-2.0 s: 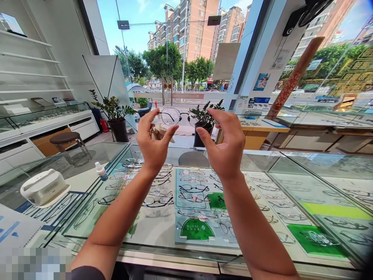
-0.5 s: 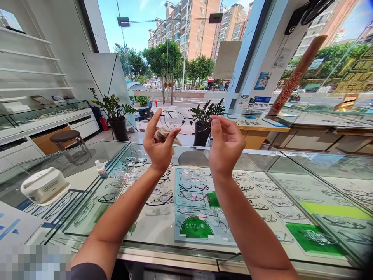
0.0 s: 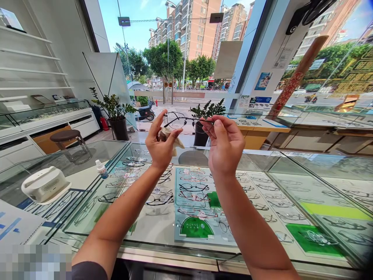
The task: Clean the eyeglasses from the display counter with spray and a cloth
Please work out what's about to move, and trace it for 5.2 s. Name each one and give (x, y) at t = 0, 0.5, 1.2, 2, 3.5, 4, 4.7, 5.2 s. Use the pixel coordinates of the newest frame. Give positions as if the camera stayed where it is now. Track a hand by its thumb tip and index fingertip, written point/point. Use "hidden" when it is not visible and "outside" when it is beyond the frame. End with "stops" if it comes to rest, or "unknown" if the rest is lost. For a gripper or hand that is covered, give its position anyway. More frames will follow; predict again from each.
black round-frame eyeglasses: (188, 121) (184, 120) (185, 142) (172, 145) hidden hidden hidden hidden
thin metal-frame eyeglasses: hidden hidden hidden hidden hidden hidden (175, 151) (177, 168)
beige cleaning cloth: (170, 139) (172, 146) (165, 153) (125, 197) (93, 220) (92, 218) (154, 189) (161, 191)
left hand: (181, 128)/(165, 111) (181, 125)/(166, 107) (175, 134)/(180, 117) (152, 169)/(139, 184) (94, 199)/(94, 215) (94, 198)/(94, 212) (165, 164)/(165, 173) (176, 165)/(173, 171)
right hand: (216, 121)/(212, 118) (211, 120)/(209, 117) (200, 134)/(196, 132) (180, 146)/(178, 145) (139, 149)/(143, 151) (139, 147)/(143, 148) (182, 162)/(177, 153) (179, 174)/(170, 161)

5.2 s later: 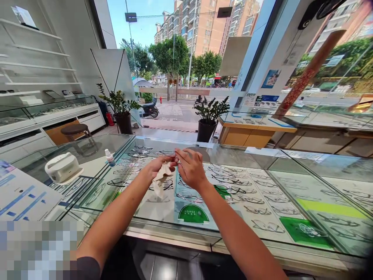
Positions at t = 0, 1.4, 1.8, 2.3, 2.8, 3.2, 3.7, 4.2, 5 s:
thin metal-frame eyeglasses: (177, 158) (186, 155) (185, 155) (188, 153) (197, 151) (203, 149) (203, 146) (198, 151) (198, 151)
beige cleaning cloth: (163, 177) (158, 164) (163, 173) (164, 170) (160, 165) (163, 163) (160, 168) (161, 177) (161, 177)
small spray bottle: (110, 158) (110, 158) (110, 158) (110, 158) (110, 158) (110, 158) (110, 158) (110, 158) (114, 140)
left hand: (177, 156)/(174, 161) (163, 142)/(163, 150) (172, 151)/(177, 150) (173, 149)/(171, 152) (161, 152)/(164, 149) (166, 153)/(162, 148) (161, 164)/(168, 155) (131, 142)/(124, 136) (126, 137)/(119, 128)
right hand: (179, 164)/(171, 151) (189, 158)/(190, 161) (190, 154)/(191, 159) (198, 152)/(197, 155) (208, 146)/(208, 149) stops

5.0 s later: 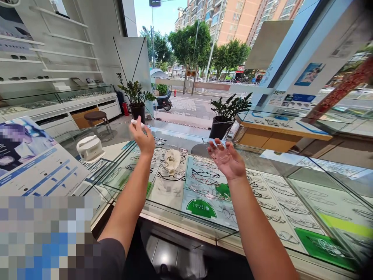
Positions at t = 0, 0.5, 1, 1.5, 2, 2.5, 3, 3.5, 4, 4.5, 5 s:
thin metal-frame eyeglasses: (218, 146) (220, 144) (208, 142) (200, 148) (199, 147) (205, 146) stops
small spray bottle: (135, 128) (188, 144) (185, 146) (185, 149) (184, 149) (191, 157) (173, 141) (123, 140) (125, 145) stops
left hand: (146, 126)/(140, 117) (190, 141)/(191, 137) (180, 131)/(188, 145) (188, 142)/(188, 150) (191, 143)/(187, 148) (200, 158)/(194, 158) (180, 140)/(176, 141) (129, 144)/(127, 140) (130, 149)/(126, 144) (157, 151)/(156, 148) (169, 144)/(168, 146)
right hand: (230, 144)/(228, 145) (221, 147)/(219, 148) (206, 150)/(207, 151) (198, 154)/(198, 155) (194, 156)/(194, 159) (205, 150)/(205, 152) (209, 148)/(208, 150) stops

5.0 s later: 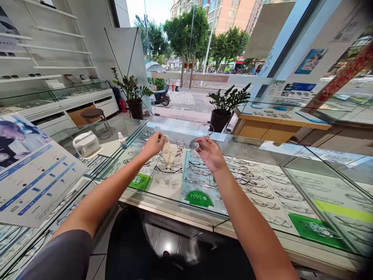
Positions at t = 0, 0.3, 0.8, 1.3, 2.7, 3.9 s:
thin metal-frame eyeglasses: (201, 138) (207, 136) (206, 133) (205, 133) (208, 132) (212, 132)
beige cleaning cloth: (169, 152) (176, 135) (188, 145) (192, 147) (189, 148) (188, 152)
left hand: (165, 138)/(164, 140) (172, 118)/(173, 123) (191, 137)/(190, 137) (190, 137)/(192, 141) (190, 141)/(185, 147) (192, 141)/(188, 149)
right hand: (202, 140)/(203, 140) (207, 137)/(207, 138) (207, 137)/(206, 139) (206, 138)/(206, 139) (212, 136)/(211, 137) (217, 134)/(215, 135)

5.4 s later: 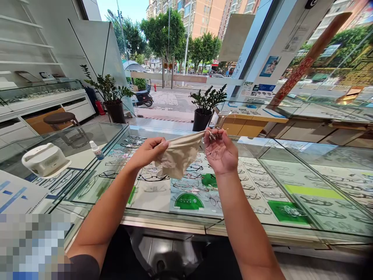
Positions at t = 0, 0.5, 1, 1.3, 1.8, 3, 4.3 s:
thin metal-frame eyeglasses: (213, 131) (201, 133) (183, 141) (187, 141) (192, 141) (184, 145) (182, 146)
beige cleaning cloth: (178, 156) (170, 165) (168, 168) (169, 165) (168, 163) (174, 165) (176, 163)
left hand: (169, 143)/(160, 152) (172, 146)/(171, 148) (175, 156)/(180, 151) (172, 150)/(174, 147) (170, 151)/(173, 149) (189, 158)/(184, 154) (178, 147)/(184, 152)
right hand: (221, 130)/(220, 132) (204, 134)/(203, 135) (184, 146)/(184, 147) (189, 143)/(188, 144) (190, 141)/(191, 141) (184, 145)/(182, 148) (187, 143)/(185, 146)

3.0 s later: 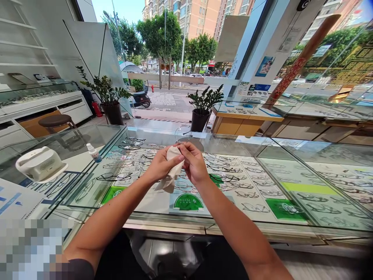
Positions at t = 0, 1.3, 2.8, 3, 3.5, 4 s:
thin metal-frame eyeglasses: (182, 146) (180, 147) (173, 144) (173, 145) (169, 146) (168, 148)
beige cleaning cloth: (172, 166) (174, 164) (171, 158) (171, 160) (167, 163) (166, 164)
left hand: (186, 159)/(181, 155) (175, 148)/(182, 153) (177, 155)/(174, 148) (178, 153)/(174, 148) (170, 142)/(169, 151) (175, 146)/(170, 150)
right hand: (181, 146)/(179, 149) (184, 144)/(183, 147) (175, 152)/(174, 156) (173, 155)/(171, 157) (172, 156)/(171, 160) (168, 159)/(168, 162)

